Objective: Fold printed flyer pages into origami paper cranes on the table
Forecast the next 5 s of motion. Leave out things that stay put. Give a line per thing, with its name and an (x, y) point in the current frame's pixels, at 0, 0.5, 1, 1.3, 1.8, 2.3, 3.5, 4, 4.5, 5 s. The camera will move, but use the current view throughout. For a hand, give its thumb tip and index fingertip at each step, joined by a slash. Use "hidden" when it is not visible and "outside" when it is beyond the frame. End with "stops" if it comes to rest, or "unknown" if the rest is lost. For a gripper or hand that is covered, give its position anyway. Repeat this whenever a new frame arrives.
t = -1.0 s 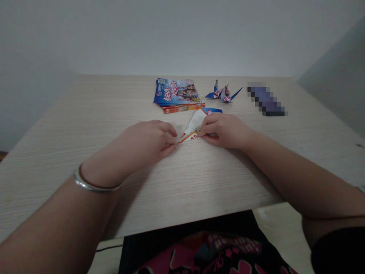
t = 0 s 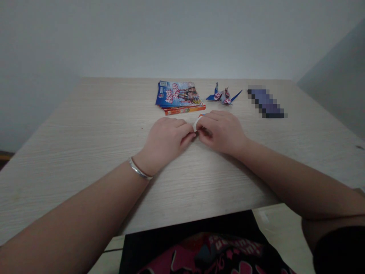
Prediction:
square printed flyer sheet: (197, 124) (201, 124) (199, 120) (197, 128) (196, 134) (202, 134) (204, 135) (196, 132) stops
left hand: (193, 134)/(187, 137) (190, 133)/(183, 138) (182, 128)/(178, 133) (181, 130)/(182, 131) (183, 139)/(181, 142) (181, 142)/(178, 143) (176, 142)/(172, 144) (179, 134)/(184, 131) (184, 146)/(190, 139) (185, 148)/(190, 138)
right hand: (201, 130)/(199, 132) (212, 129)/(211, 129) (223, 116)/(220, 117) (207, 128)/(205, 128) (199, 135)/(198, 137) (211, 131)/(213, 134) (215, 133)/(223, 133) (211, 134)/(210, 135) (206, 136)/(202, 127) (207, 134)/(199, 116)

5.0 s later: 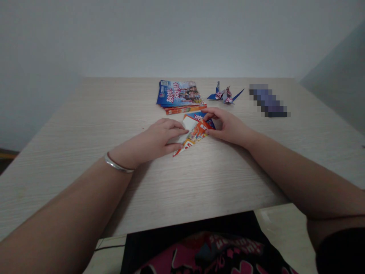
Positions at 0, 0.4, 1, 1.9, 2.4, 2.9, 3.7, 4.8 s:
left hand: (182, 147)/(188, 136) (181, 152)/(187, 135) (188, 149)/(191, 132) (181, 136)/(180, 135) (173, 141)/(179, 136) (173, 138)/(172, 142) (173, 132)/(173, 126) (171, 135)/(172, 134)
right hand: (206, 132)/(198, 114) (210, 133)/(205, 133) (214, 143)/(212, 134) (213, 144)/(211, 136) (212, 139)/(207, 138) unknown

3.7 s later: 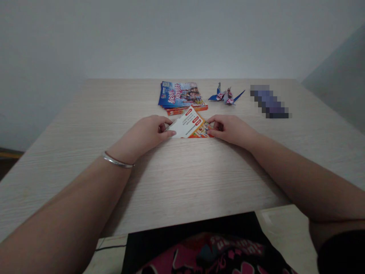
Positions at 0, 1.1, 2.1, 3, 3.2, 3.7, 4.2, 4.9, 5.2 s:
square printed flyer sheet: (190, 126) (192, 126) (190, 123) (194, 141) (191, 140) (189, 138) (188, 131) (188, 127) (188, 125)
left hand: (173, 132)/(173, 126) (171, 135)/(172, 134) (182, 141)/(182, 141) (185, 151)/(192, 139) (185, 150)/(189, 135) (180, 144)/(182, 133) (184, 162)/(192, 139) (181, 138)/(171, 148) (184, 134)/(177, 143)
right hand: (207, 133)/(205, 128) (216, 133)/(218, 133) (214, 124)/(204, 122) (211, 133)/(200, 130) (209, 138)/(199, 123) (207, 142)/(204, 138) (211, 135)/(208, 138) (211, 137)/(210, 138) (207, 137)/(204, 137)

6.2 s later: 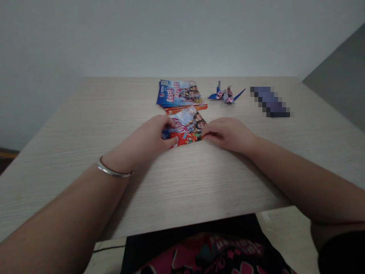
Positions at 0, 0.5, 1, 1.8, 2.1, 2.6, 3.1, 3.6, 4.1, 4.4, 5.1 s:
square printed flyer sheet: (186, 127) (181, 123) (180, 122) (179, 123) (177, 118) (177, 118) (176, 119) stops
left hand: (175, 138)/(175, 131) (177, 143)/(182, 142) (173, 143)/(180, 138) (169, 141)/(176, 139) (172, 139)/(179, 134) (177, 141)/(179, 136) (185, 145)/(188, 132) (186, 144)/(187, 135) (186, 144)/(189, 132) stops
right hand: (205, 137)/(201, 138) (200, 138)/(195, 139) (198, 137)/(197, 139) (198, 136)/(196, 138) (200, 129)/(195, 130) (201, 129)/(196, 130) (199, 129)/(195, 131) (203, 127)/(198, 130) (201, 129)/(195, 132) (201, 130)/(194, 134) (204, 130)/(198, 130)

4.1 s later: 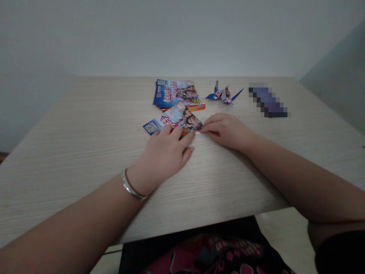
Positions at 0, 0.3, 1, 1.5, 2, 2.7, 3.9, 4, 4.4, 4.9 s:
right hand: (206, 131)/(199, 135) (206, 132)/(198, 136) (208, 132)/(201, 133) (202, 129)/(207, 134) (206, 130)/(211, 134) (207, 131)/(203, 134) (210, 133)/(203, 135) (211, 133)/(204, 135) (214, 127)/(205, 130) (209, 133)/(205, 136)

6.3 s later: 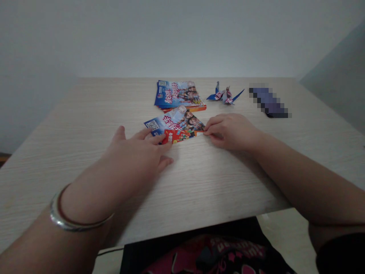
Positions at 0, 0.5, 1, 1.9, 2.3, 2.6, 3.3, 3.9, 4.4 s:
square printed flyer sheet: (177, 126) (181, 124) (178, 119) (182, 122) (185, 124) (184, 124) (185, 125) (179, 119) (188, 128)
left hand: (166, 156)/(168, 149) (173, 140)/(172, 136) (177, 138)/(180, 136) (189, 139)/(185, 141) (185, 135)/(179, 143) (180, 133)/(173, 141) (177, 130)/(175, 134) (188, 143)/(186, 144) (180, 142)/(177, 146)
right hand: (209, 136)/(206, 139) (208, 138)/(208, 139) (199, 137)/(197, 135) (197, 137)/(194, 139) (201, 136)/(202, 138) (209, 133)/(210, 133) (205, 132)/(207, 136) (197, 144)/(197, 147) (206, 141)/(207, 144)

